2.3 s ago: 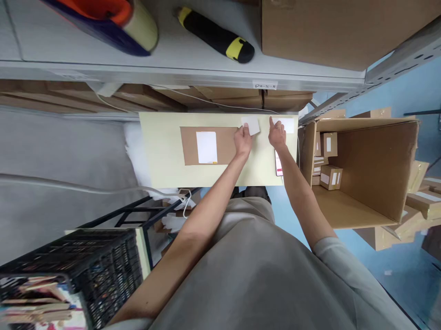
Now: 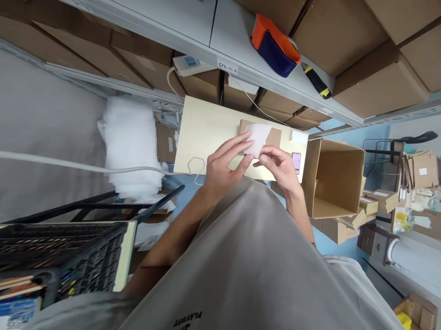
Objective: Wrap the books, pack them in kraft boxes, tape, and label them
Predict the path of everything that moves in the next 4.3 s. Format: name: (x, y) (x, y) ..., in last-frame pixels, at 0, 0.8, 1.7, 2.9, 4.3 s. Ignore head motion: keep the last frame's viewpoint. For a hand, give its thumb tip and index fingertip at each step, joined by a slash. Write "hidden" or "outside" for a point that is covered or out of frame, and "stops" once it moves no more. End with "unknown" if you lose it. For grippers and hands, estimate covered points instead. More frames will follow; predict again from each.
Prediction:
white adhesive label: (258, 139) (279, 142) (251, 139) (135, 158) (280, 151)
left hand: (254, 156)/(256, 143) (278, 154)/(278, 143) (238, 129)/(238, 139) (112, 162)/(135, 167) (264, 159)/(260, 155)
right hand: (258, 156)/(252, 156) (282, 150)/(274, 154) (273, 147)/(272, 150) (168, 116)/(177, 124) (285, 155)/(284, 158)

